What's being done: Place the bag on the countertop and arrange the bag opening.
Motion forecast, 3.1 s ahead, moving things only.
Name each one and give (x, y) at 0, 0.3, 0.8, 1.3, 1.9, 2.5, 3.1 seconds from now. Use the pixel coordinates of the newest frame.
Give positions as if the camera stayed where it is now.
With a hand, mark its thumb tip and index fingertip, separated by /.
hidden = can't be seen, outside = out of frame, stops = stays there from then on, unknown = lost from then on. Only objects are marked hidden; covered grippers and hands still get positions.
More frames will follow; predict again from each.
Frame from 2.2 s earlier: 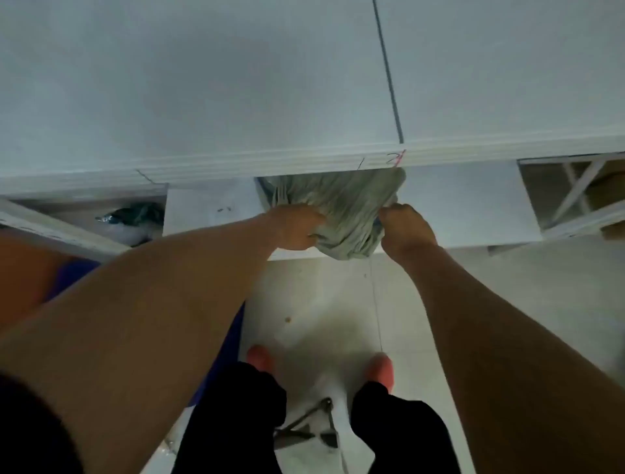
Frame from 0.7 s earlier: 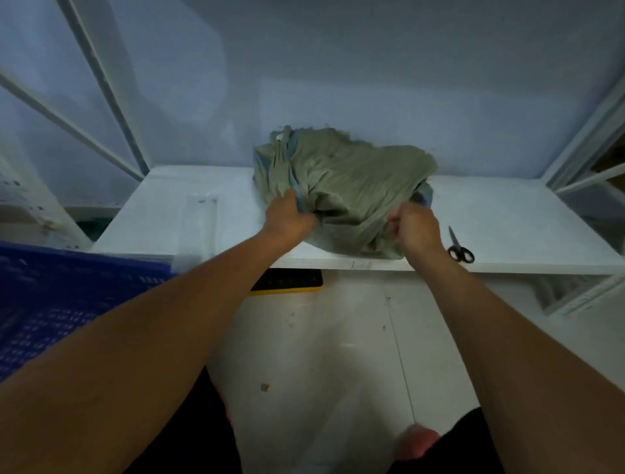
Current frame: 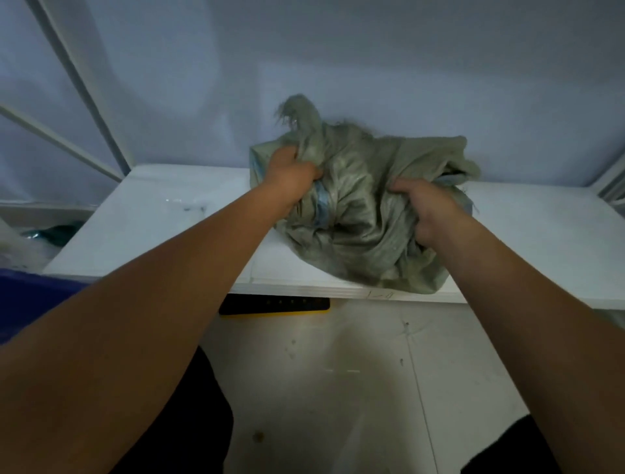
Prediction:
left hand: (325, 169)/(315, 158) (328, 183)/(322, 162) (358, 188)/(346, 157) (381, 234)/(384, 218) (234, 240)/(225, 230) (265, 272)/(240, 268) (249, 272)/(242, 265)
right hand: (387, 185)/(386, 188) (374, 185)/(375, 158) (375, 168)/(351, 181) (368, 190)/(362, 196) (345, 194)/(355, 190) (316, 202)/(325, 196) (315, 205)/(323, 197)

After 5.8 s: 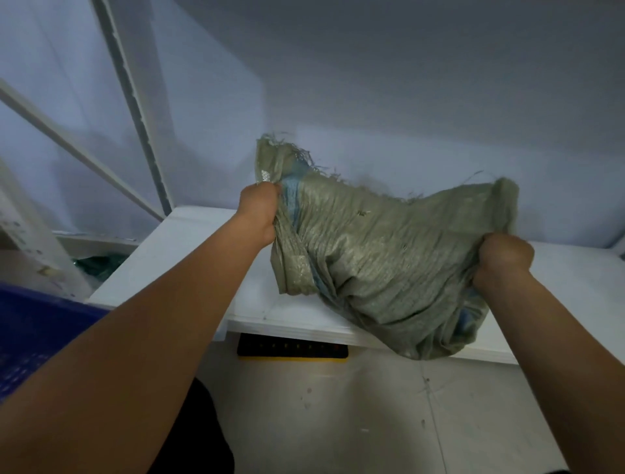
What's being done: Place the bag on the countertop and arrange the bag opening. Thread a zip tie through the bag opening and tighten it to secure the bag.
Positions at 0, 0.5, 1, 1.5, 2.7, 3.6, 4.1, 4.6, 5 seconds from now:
green woven sack: (386, 254) (381, 254) (376, 250) (382, 233) (388, 248) (394, 250) (401, 251) (409, 252) (409, 249)
white zip tie: hidden hidden hidden hidden hidden hidden (303, 171) (360, 200) (368, 215)
left hand: (283, 195)/(292, 192) (334, 172)/(345, 184) (367, 193)/(365, 190) (347, 185)/(367, 182) (271, 267)/(266, 270) (261, 289)/(253, 291) (285, 180)/(295, 183) (353, 199)/(351, 205) (348, 215)/(354, 227)
right hand: (488, 239)/(487, 236) (410, 189)/(422, 168) (366, 201)/(353, 190) (413, 185)/(367, 202) (373, 237)/(370, 232) (377, 233)/(374, 229) (388, 231)/(386, 228) (395, 229)/(394, 224) (398, 226)/(398, 220)

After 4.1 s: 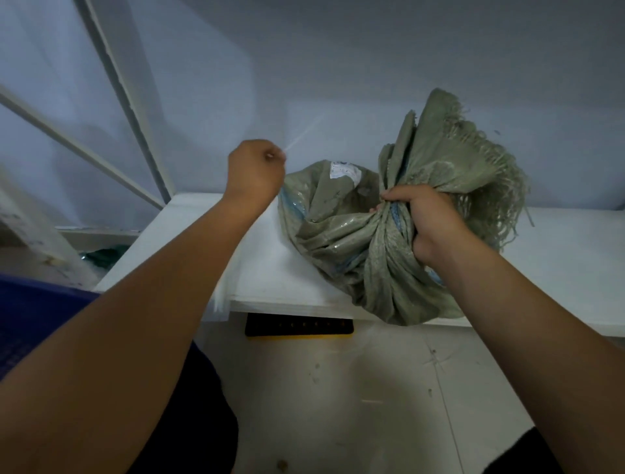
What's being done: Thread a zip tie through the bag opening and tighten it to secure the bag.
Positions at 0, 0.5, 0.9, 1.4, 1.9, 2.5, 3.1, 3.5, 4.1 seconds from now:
green woven sack: (395, 220) (403, 220) (403, 217) (396, 220) (397, 219) (395, 219) (395, 219) (390, 210) (384, 214)
white zip tie: (291, 145) (349, 169) (359, 185) (353, 186) (354, 192) (345, 178) (350, 188) (354, 194) (359, 198)
left hand: (274, 155)/(284, 157) (342, 168)/(340, 174) (339, 186)/(346, 198) (334, 190)/(341, 199) (338, 187)/(336, 201) (331, 179)/(337, 189) (335, 189)/(340, 192) (340, 184)/(336, 202) (351, 203)/(349, 214)
right hand: (380, 199)/(380, 198) (387, 197)/(388, 193) (390, 193)/(391, 189) (382, 197)/(382, 193) (383, 197)/(383, 193) (381, 199)/(381, 193) (382, 199)/(380, 194) (374, 191)/(376, 185) (364, 195)/(365, 183)

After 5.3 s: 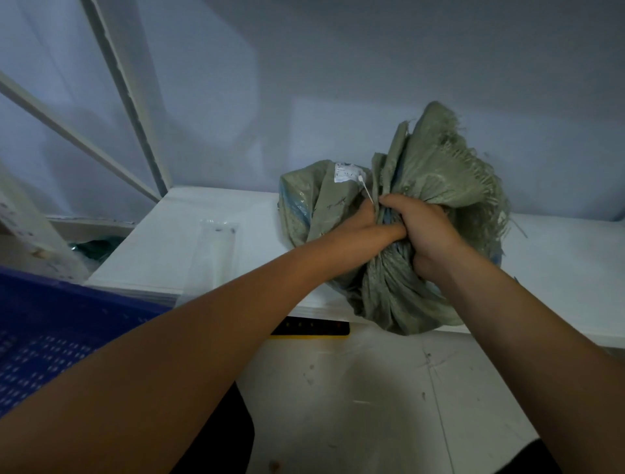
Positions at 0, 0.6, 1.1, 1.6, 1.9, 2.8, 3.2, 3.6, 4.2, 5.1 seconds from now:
green woven sack: (393, 230) (385, 226) (379, 226) (379, 229) (382, 232) stops
white zip tie: (368, 193) (338, 186) (374, 198) (379, 196) (380, 176) (378, 173) (397, 173) (375, 174) (372, 177) (371, 180)
left hand: (403, 230)/(388, 194) (352, 200)/(366, 199) (337, 191)/(349, 191) (347, 194)/(358, 195) (357, 198)/(369, 192) (382, 203)/(384, 197) (373, 185)/(373, 208) (362, 181)/(362, 200) stops
right hand: (380, 198)/(377, 198) (385, 211)/(382, 226) (379, 196)/(375, 198) (393, 187)/(413, 137) (382, 183)/(386, 162) (391, 189)/(382, 173) (404, 182)/(398, 167) (391, 187)/(381, 167) (395, 191)/(380, 171) (393, 194)/(378, 174)

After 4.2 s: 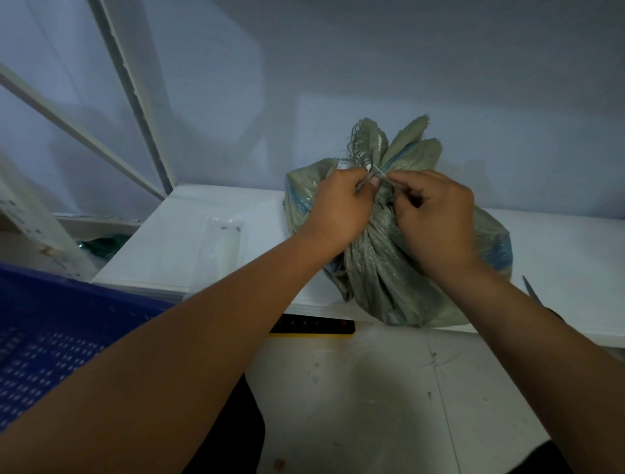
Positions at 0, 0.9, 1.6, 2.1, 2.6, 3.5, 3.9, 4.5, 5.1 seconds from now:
green woven sack: (391, 233) (391, 234) (391, 236) (390, 237) (390, 237) (402, 227) (403, 218) (405, 220) (404, 229)
white zip tie: (381, 174) (379, 177) (378, 179) (381, 185) (382, 193) (401, 216) (394, 224) (392, 202) (391, 211)
left hand: (371, 178)/(374, 196) (371, 180)/(372, 199) (373, 186)/(374, 202) (373, 199)/(372, 214) (365, 177)/(360, 206) (383, 205)/(373, 228) (372, 214)/(364, 230) (399, 203)/(390, 230) (407, 226)/(404, 207)
right hand: (404, 188)/(389, 168) (402, 191)/(387, 171) (402, 195)/(384, 175) (400, 195)/(387, 176) (406, 179)/(409, 178) (394, 191)/(406, 196) (392, 193)/(402, 183) (402, 202)/(403, 200) (389, 204)/(398, 203)

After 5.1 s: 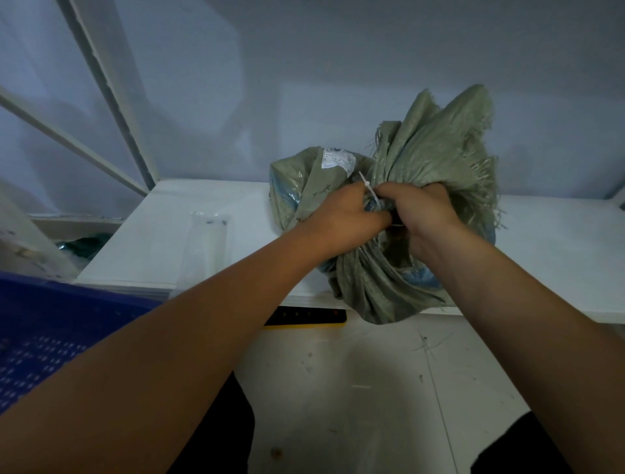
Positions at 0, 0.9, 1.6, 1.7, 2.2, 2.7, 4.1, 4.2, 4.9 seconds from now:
green woven sack: (389, 215) (387, 212) (380, 216) (380, 217) (380, 219) (379, 218) (379, 209) (380, 209) (383, 203)
white zip tie: (375, 197) (371, 193) (356, 176) (355, 176) (363, 184) (367, 181) (357, 203) (357, 201) (366, 199)
left hand: (391, 212)/(388, 193) (387, 210)/(377, 217) (369, 197)/(367, 205) (368, 198)/(366, 205) (360, 173)/(357, 192) (356, 171)/(346, 199) (352, 197)/(353, 210) (353, 195)/(353, 209) (353, 192)/(359, 206)
right hand: (373, 191)/(382, 189) (380, 179)/(392, 174) (356, 173)/(373, 179) (354, 172)/(371, 181) (353, 182)/(355, 195) (360, 181)/(346, 192) (354, 203)/(367, 179) (354, 200)/(366, 175) (368, 196)/(382, 165)

